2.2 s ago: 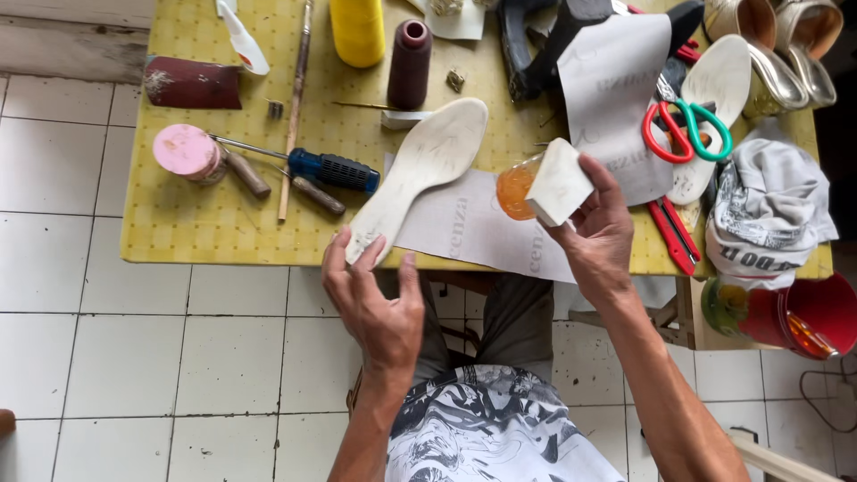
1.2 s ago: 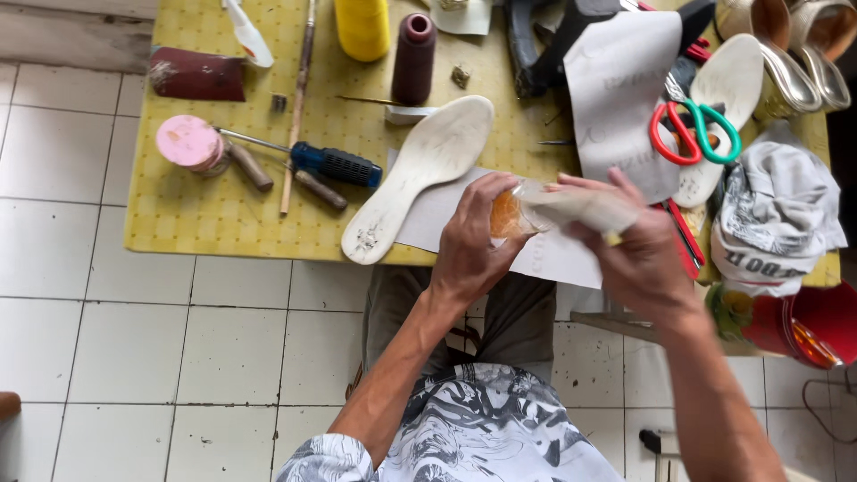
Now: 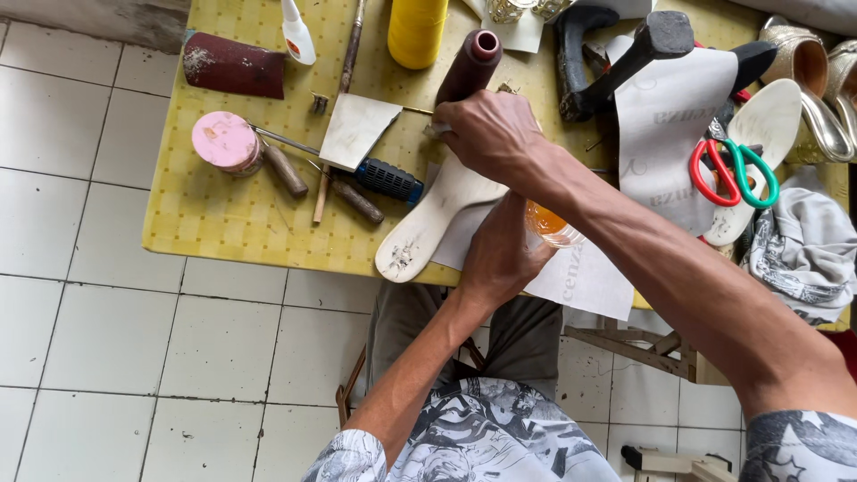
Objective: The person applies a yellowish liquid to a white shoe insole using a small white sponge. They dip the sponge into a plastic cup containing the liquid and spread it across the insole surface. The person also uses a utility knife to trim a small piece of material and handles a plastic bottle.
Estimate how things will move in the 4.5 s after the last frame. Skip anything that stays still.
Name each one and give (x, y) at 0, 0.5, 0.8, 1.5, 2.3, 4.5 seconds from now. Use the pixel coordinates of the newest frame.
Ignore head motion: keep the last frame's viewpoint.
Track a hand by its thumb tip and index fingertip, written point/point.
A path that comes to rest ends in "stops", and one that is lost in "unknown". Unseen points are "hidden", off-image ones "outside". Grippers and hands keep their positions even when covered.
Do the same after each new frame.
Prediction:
small white sponge strip: (439, 129) (812, 161) (740, 279) (633, 333) (638, 350) (627, 319)
clear plastic cup of amber glue: (549, 221) (571, 218) (608, 218) (614, 212) stops
red and black utility knife: (714, 271) (714, 271) (714, 271) (714, 271) (711, 339) (702, 269)
left hand: (560, 238)/(538, 187) (592, 251)/(561, 187) (618, 252)/(609, 187) (637, 348)/(640, 328) (639, 367)/(637, 351) (634, 329)/(629, 325)
right hand: (448, 129)/(450, 126) (807, 174)/(818, 157) (740, 287)/(762, 263) (635, 347)/(641, 322) (711, 345)/(708, 325) unknown

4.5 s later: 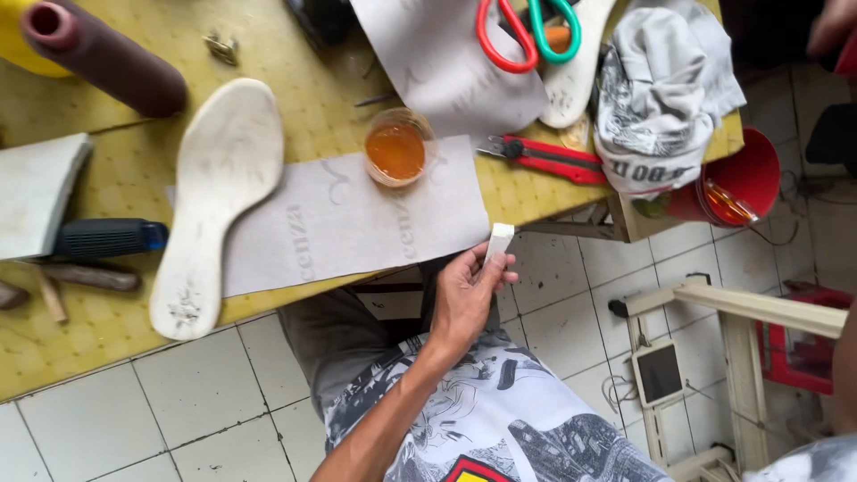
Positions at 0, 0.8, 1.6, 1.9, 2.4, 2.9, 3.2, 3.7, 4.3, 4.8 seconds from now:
small white sponge strip: (498, 244) (521, 233) stops
left hand: (501, 257)/(504, 248) (523, 242)/(525, 234) stops

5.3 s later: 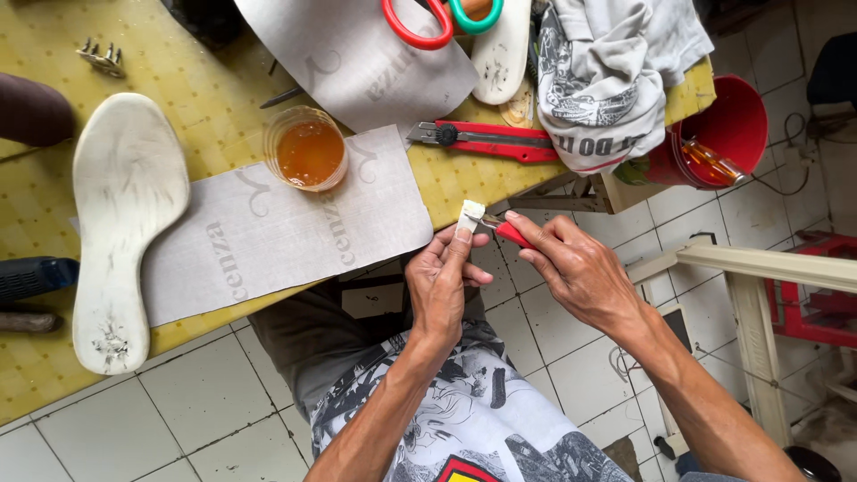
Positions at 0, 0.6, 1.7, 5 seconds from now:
small white sponge strip: (469, 220) (414, 297) (183, 241) hidden
clear plastic cup of amber glue: (307, 150) (307, 150) (267, 148) hidden
plain red utility knife: (513, 233) (575, 95) outside outside
left hand: (465, 230)/(474, 223) (410, 315)/(418, 295) (182, 255)/(167, 252) unknown
right hand: (527, 251)/(510, 213) (564, 134)/(557, 74) (238, 184)/(199, 126) unknown

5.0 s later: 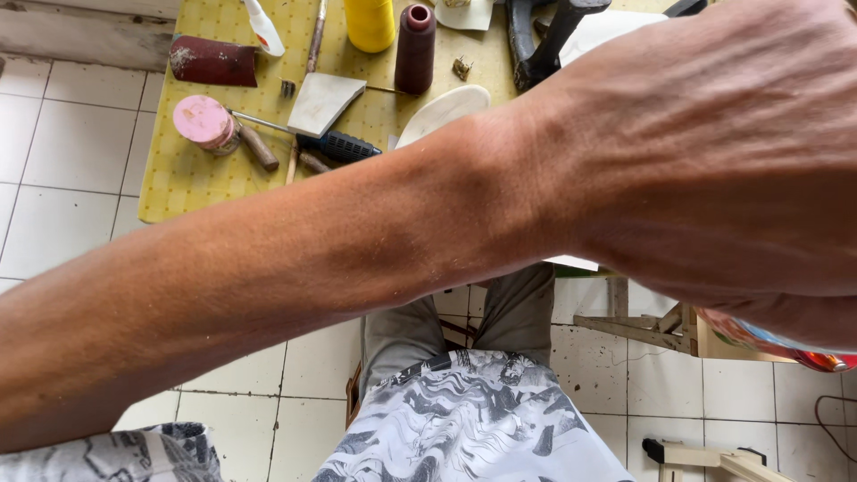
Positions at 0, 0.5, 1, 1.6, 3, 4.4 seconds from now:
plastic bottle of amber glue: hidden (738, 181) (676, 134) (701, 114) (640, 119) (683, 80)
blue bottle cap: hidden (795, 84) (570, 157) (454, 195) (466, 190) (466, 180)
left hand: outside/(807, 124) (855, 96)/(745, 80) unknown

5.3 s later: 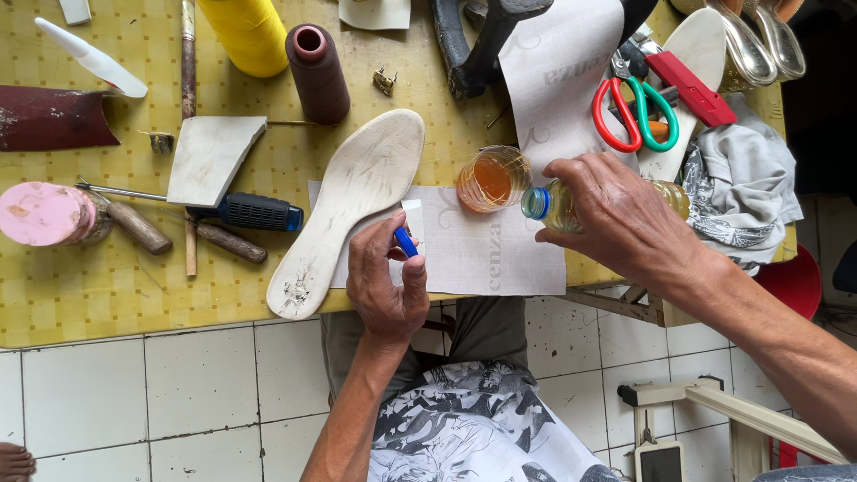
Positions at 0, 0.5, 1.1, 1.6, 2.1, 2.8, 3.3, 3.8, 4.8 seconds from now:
small white sponge strip: (414, 221) (414, 221) (414, 221) (414, 221) (414, 221) (414, 221) (414, 221) (414, 221) (560, 264)
plastic bottle of amber glue: (605, 205) (595, 206) (638, 195) (442, 320) (443, 349) outside outside hidden hidden
blue bottle cap: (406, 242) (397, 235) (378, 267) (401, 324) (413, 377) hidden hidden hidden hidden
left hand: (416, 262)/(401, 217) (409, 257)/(390, 210) (383, 301)/(363, 235) (400, 355)/(401, 293) (416, 403)/(421, 342) (372, 361)/(324, 340) (371, 351)/(324, 339) (346, 345)/(326, 332) (346, 301)/(291, 264)
right hand: (541, 240)/(552, 176) (556, 268)/(577, 126) (536, 248)/(694, 97) (409, 348)/(443, 241) (409, 407)/(418, 256) outside outside (381, 93)/(401, 63) (555, 284)/(575, 265)

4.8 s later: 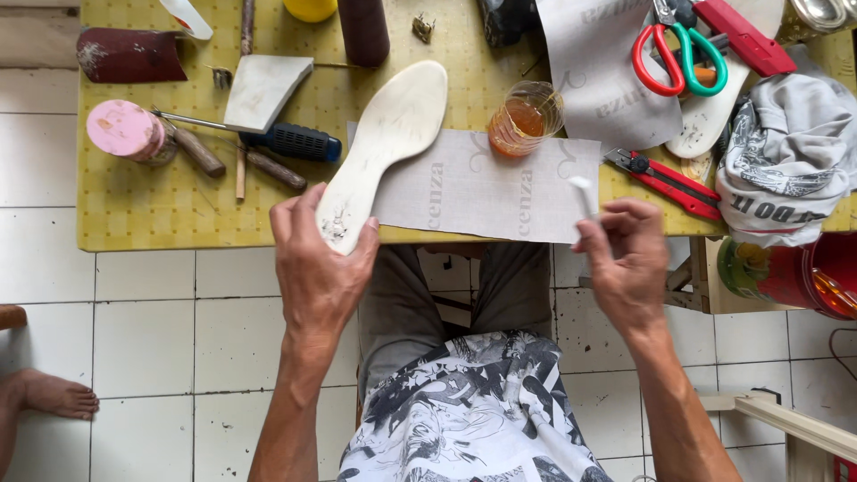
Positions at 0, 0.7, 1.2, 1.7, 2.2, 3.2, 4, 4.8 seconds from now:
white shoe insole: (378, 150) (362, 237) (66, 417) (430, 266) (431, 270) (442, 270) (443, 286) (437, 294)
small white sponge strip: (587, 204) (615, 189) (716, 141) (554, 105) (536, 109) (557, 257) (472, 201) (460, 259)
left hand: (372, 227)/(322, 187) (359, 330)/(337, 287) (83, 444)/(83, 391) (401, 335)/(411, 297) (383, 321)/(422, 303) (402, 323)/(437, 299) (404, 340)/(442, 314) (404, 346)/(436, 321)
right hand: (581, 225)/(602, 205) (623, 202)/(626, 187) (700, 152)/(735, 132) (563, 110)/(557, 97) (539, 106)/(532, 99) (580, 246)/(573, 232) (459, 209)/(472, 196) (465, 271)/(461, 260)

